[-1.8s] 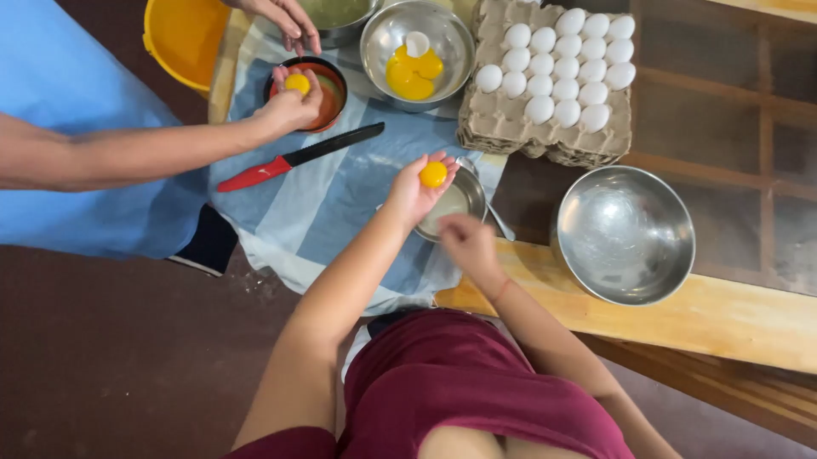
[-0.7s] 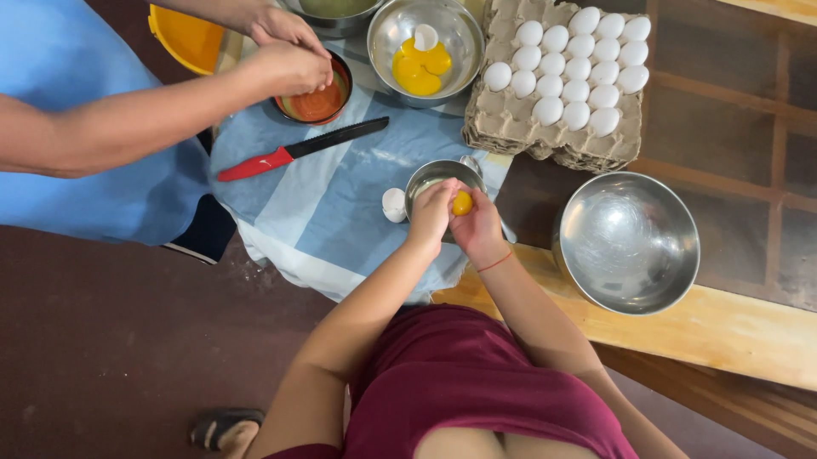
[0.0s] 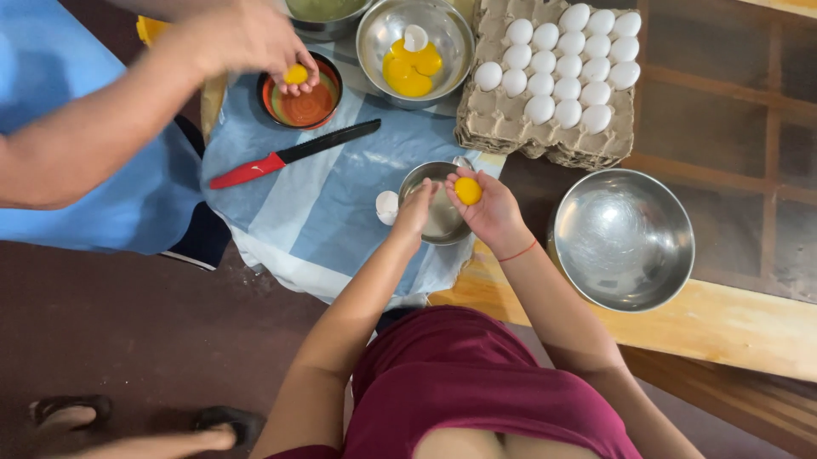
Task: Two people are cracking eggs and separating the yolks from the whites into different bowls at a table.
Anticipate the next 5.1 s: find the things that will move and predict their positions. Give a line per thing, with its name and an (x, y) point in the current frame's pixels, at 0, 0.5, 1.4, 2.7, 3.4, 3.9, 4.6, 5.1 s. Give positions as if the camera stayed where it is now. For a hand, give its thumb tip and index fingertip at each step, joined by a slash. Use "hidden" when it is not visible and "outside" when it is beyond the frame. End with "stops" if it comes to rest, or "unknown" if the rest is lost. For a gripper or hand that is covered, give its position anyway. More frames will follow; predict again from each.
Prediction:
egg yolk: (468, 191) (461, 194) (436, 201) (445, 201) (434, 201) stops
right hand: (481, 171)/(458, 169) (473, 175)/(453, 173) (487, 164)/(465, 156) (457, 180)/(442, 175) (499, 183)/(483, 176) (496, 189)/(477, 184) stops

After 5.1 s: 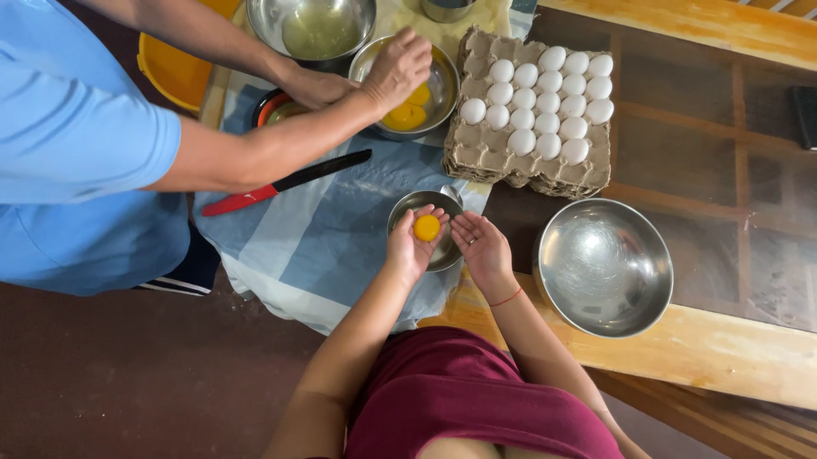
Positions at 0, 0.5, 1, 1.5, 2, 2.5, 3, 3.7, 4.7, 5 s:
egg yolk: (426, 228) (425, 230) (430, 193) (418, 215) (427, 230) (429, 236) (430, 228) (435, 205) hidden hidden
left hand: (410, 209)/(431, 205) (409, 211)/(430, 207) (414, 175)/(436, 171) (405, 197)/(425, 193) (413, 210)/(432, 206) (415, 218)/(434, 216) (418, 210)/(436, 207) (419, 186)/(441, 181) (412, 98)/(411, 107) (427, 70)/(424, 81)
right hand: (483, 218)/(465, 214) (486, 220)/(468, 213) (494, 221)/(476, 215) (490, 219)/(471, 214) (488, 218)/(471, 212) (484, 216)/(468, 210) (486, 212)/(469, 207) (489, 208)/(473, 202) (502, 216)/(489, 208) (492, 219)/(482, 210)

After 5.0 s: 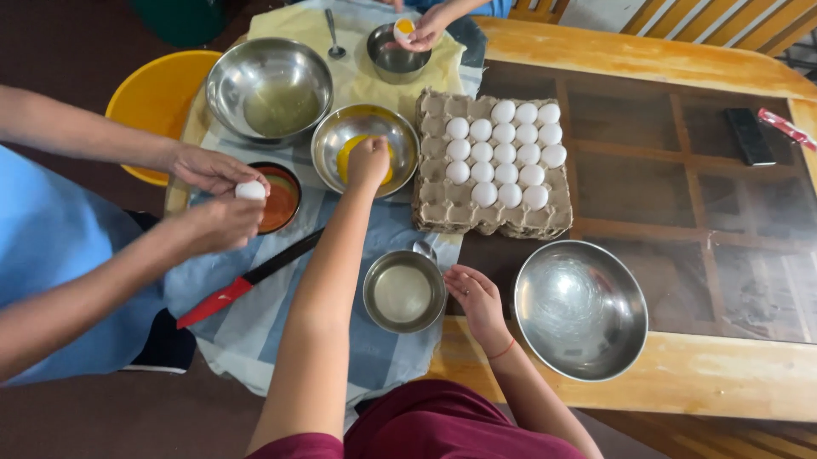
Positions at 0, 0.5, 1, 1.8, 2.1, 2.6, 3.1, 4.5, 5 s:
metal spoon: (431, 258) (431, 258) (445, 281) (476, 308) (477, 298) (453, 293) (412, 320) (410, 327) (418, 341)
white egg: (484, 195) (484, 195) (484, 195) (478, 192) (484, 192) (403, 268) (396, 275) (410, 279) (409, 280)
left hand: (385, 137)/(384, 145) (420, 284)/(419, 280) (449, 233)/(449, 230) (484, 199)/(485, 188) (490, 208)/(484, 181) (408, 277)/(397, 259) (394, 275)/(394, 263) (411, 284)/(410, 262) (411, 285)/(409, 260)
right hand: (463, 275)/(453, 267) (451, 284)/(447, 273) (446, 291)/(448, 284) (472, 319)/(465, 317) (479, 316)/(475, 306) (468, 303)/(455, 285) (443, 308)/(431, 293) (444, 311)/(433, 290) (446, 307)/(437, 285)

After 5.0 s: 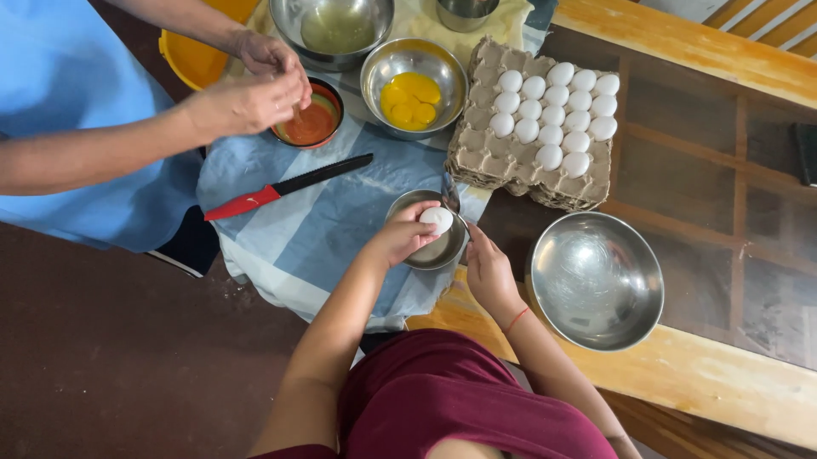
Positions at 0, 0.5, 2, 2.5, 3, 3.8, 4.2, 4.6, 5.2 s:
metal spoon: (462, 219) (479, 229) (461, 223) stops
right hand: (470, 247)/(466, 224) (489, 256)/(487, 236) (433, 237)/(437, 219) (440, 232)/(438, 214) (441, 225)/(440, 207) (483, 212)/(477, 200) (471, 214)/(472, 202) (435, 238)/(440, 216) (437, 238)/(438, 219)

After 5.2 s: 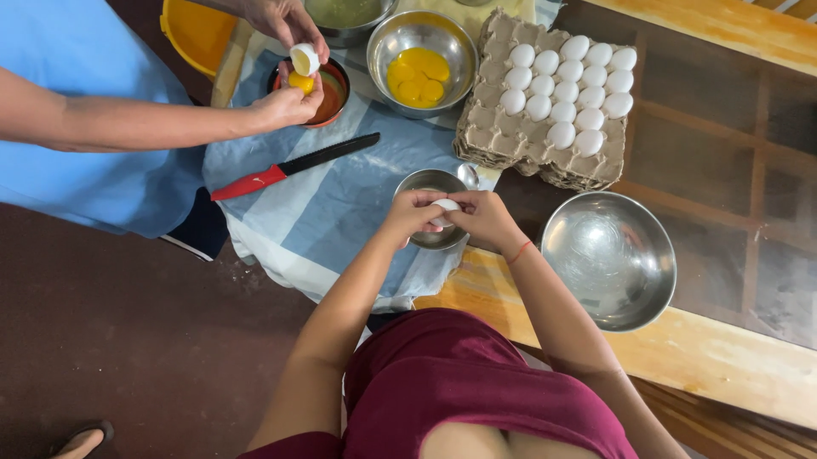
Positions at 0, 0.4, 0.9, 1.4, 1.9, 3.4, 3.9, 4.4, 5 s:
left hand: (443, 210)/(448, 195) (442, 209)/(448, 193) (447, 211)/(449, 194) (443, 207)/(446, 191) (439, 204)/(444, 188) (452, 196)/(442, 180) (450, 195)/(441, 181) (451, 191)/(444, 181) (443, 182)/(441, 178)

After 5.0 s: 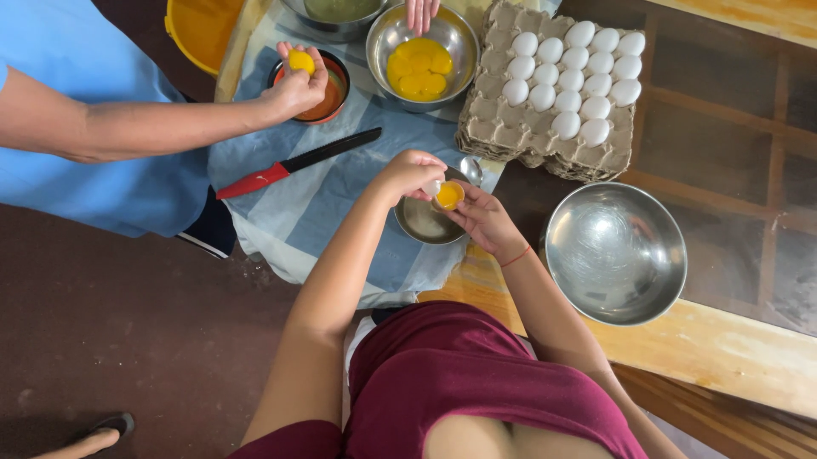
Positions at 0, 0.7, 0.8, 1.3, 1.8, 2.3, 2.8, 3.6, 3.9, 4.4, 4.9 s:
empty white eggshell half: (431, 187) (423, 186) (425, 187) (424, 188) (425, 190) (424, 197) (428, 201) (380, 223) (398, 235) (391, 234) (384, 234)
left hand: (446, 173)/(444, 169) (430, 172)/(431, 167) (431, 174)/(431, 168) (441, 196)/(434, 169) (433, 192)/(425, 171) (433, 210)/(424, 178) (438, 216)/(424, 185) (392, 232)/(367, 214) (405, 244)/(393, 223) (393, 203)/(398, 194) (432, 169)/(444, 166)

